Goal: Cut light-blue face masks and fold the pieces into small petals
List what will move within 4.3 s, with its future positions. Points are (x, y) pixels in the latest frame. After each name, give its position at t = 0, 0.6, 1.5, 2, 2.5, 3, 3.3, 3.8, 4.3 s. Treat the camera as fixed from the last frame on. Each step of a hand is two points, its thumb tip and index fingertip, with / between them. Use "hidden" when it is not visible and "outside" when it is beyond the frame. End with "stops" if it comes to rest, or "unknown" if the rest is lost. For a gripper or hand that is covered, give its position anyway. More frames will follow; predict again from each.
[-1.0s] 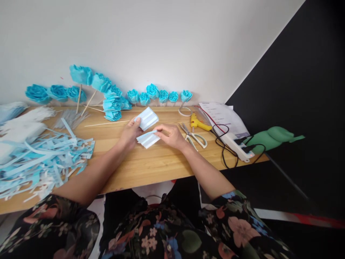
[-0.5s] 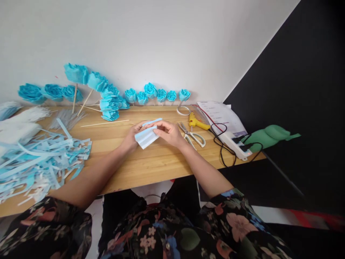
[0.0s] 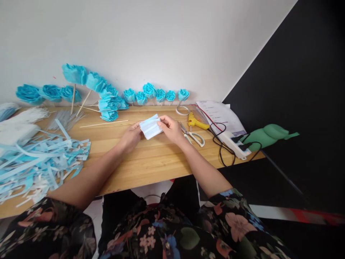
stack of light-blue mask pieces: (151, 127) (150, 130) (149, 124) (148, 126) (148, 127) (151, 128) (150, 129) (148, 128) (155, 113)
left hand: (150, 125)/(152, 123) (152, 130)/(147, 129) (150, 129)/(147, 125) (152, 132)/(147, 121) (149, 130)/(148, 127) (148, 131)/(147, 131) (148, 131)/(146, 130) (147, 125)/(143, 125) (138, 118)/(137, 114)
right hand: (157, 122)/(156, 123) (155, 125)/(154, 125) (152, 130)/(153, 126) (152, 132)/(150, 121) (153, 130)/(150, 124) (153, 131)/(151, 127) (153, 131)/(151, 126) (153, 127)/(154, 128) (161, 112)/(161, 118)

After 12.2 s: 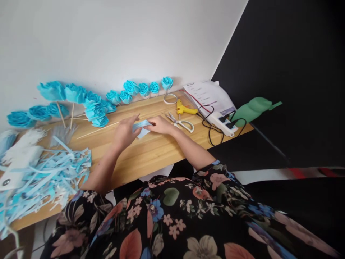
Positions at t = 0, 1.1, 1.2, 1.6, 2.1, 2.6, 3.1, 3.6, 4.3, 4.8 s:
stack of light-blue mask pieces: (142, 129) (140, 121) (139, 122) (141, 123) (142, 124) (140, 126) (144, 129) (150, 131) (146, 131) (141, 132)
thin white tape roll: (170, 99) (170, 99) (170, 99) (170, 99) (170, 99) (170, 99) (170, 99) (170, 99) (161, 104) (148, 113)
left hand: (140, 128)/(140, 115) (142, 125)/(137, 123) (141, 126)/(138, 123) (142, 127)/(141, 126) (143, 129)/(141, 126) (140, 124)/(137, 124) (142, 127)/(139, 119) (146, 132)/(150, 132) (148, 133)/(151, 133) (133, 120)/(134, 113)
right hand: (144, 127)/(151, 129) (146, 124)/(144, 121) (145, 125)/(143, 122) (145, 126)/(142, 122) (144, 126)/(141, 122) (147, 128)/(140, 112) (148, 123)/(142, 115) (150, 124)/(144, 118) (165, 107)/(163, 109) (151, 104)/(152, 107)

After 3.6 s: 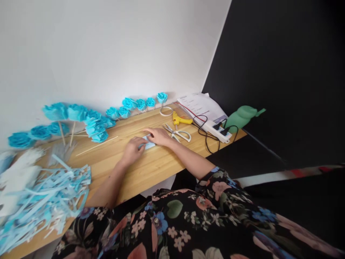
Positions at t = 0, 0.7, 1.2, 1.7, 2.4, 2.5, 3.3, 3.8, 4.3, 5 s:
stack of light-blue mask pieces: (148, 143) (143, 144) (137, 146) stops
thin white tape roll: (166, 111) (157, 116) (145, 127) (135, 132) (134, 137) (134, 137) (127, 130) (120, 130) (122, 132) (130, 132)
white-handled scissors: (177, 134) (177, 134) (177, 134) (177, 134) (177, 134) (177, 134) (173, 137) (149, 142) (132, 147) (135, 141)
left hand: (144, 144)/(148, 144) (147, 146)/(150, 145) (131, 134)/(132, 127) (125, 134)/(130, 133) (132, 137)/(135, 142) (134, 138)/(135, 142) (123, 133)/(128, 138) (109, 128)/(121, 138) (111, 131)/(127, 137) (124, 140)/(131, 143)
right hand: (147, 137)/(142, 131) (161, 119)/(160, 121) (148, 118)/(149, 121) (144, 118)/(138, 124) (140, 134)/(134, 136) (139, 134)/(133, 138) (175, 141)/(175, 135) (156, 135)/(146, 139) (140, 142)/(130, 149) (144, 136)/(133, 145)

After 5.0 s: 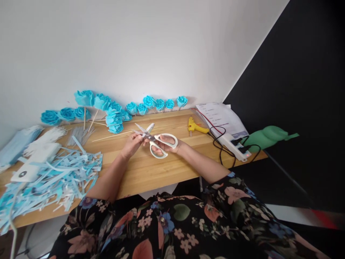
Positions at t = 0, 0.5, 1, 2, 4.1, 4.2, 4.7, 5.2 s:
thin white tape roll: (149, 130) (150, 131) (140, 125) hidden (148, 130) (148, 131) (148, 128) (150, 127)
left hand: (142, 136)/(146, 141) (148, 136)/(150, 136) (135, 126)/(135, 137) unknown
right hand: (162, 137)/(148, 143) (161, 141)/(149, 146) (162, 136)/(152, 141) (165, 138)/(152, 144) (164, 139)/(153, 143) (163, 139)/(154, 143) (161, 133)/(154, 139) (161, 139)/(152, 143)

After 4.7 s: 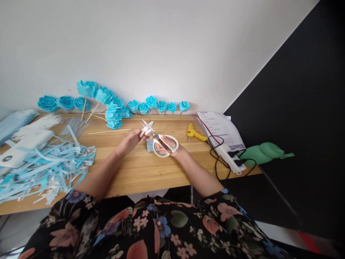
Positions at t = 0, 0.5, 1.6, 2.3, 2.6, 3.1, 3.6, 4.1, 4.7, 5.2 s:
thin white tape roll: (148, 127) (149, 127) (148, 129) (149, 126) (148, 126) (147, 127) (178, 129) stops
white-handled scissors: (159, 141) (157, 143) (158, 143) (159, 142) (158, 142) (169, 131) (205, 154) (181, 160) (177, 159) (173, 154)
left hand: (140, 130)/(144, 138) (146, 132)/(148, 133) (142, 130)/(144, 136) (142, 132)/(142, 138) (143, 132)/(143, 138) (145, 134)/(145, 134) (181, 137)/(183, 132) (166, 146)/(169, 140) (151, 143)/(153, 140) (165, 158)/(165, 145)
right hand: (160, 134)/(152, 140) (159, 140)/(149, 143) (161, 140)/(149, 144) (159, 136)/(148, 141) (159, 139)/(147, 142) (174, 136)/(164, 129) (209, 155)/(199, 149) (186, 160)/(182, 163) (181, 158)/(178, 154) (180, 155)/(175, 149)

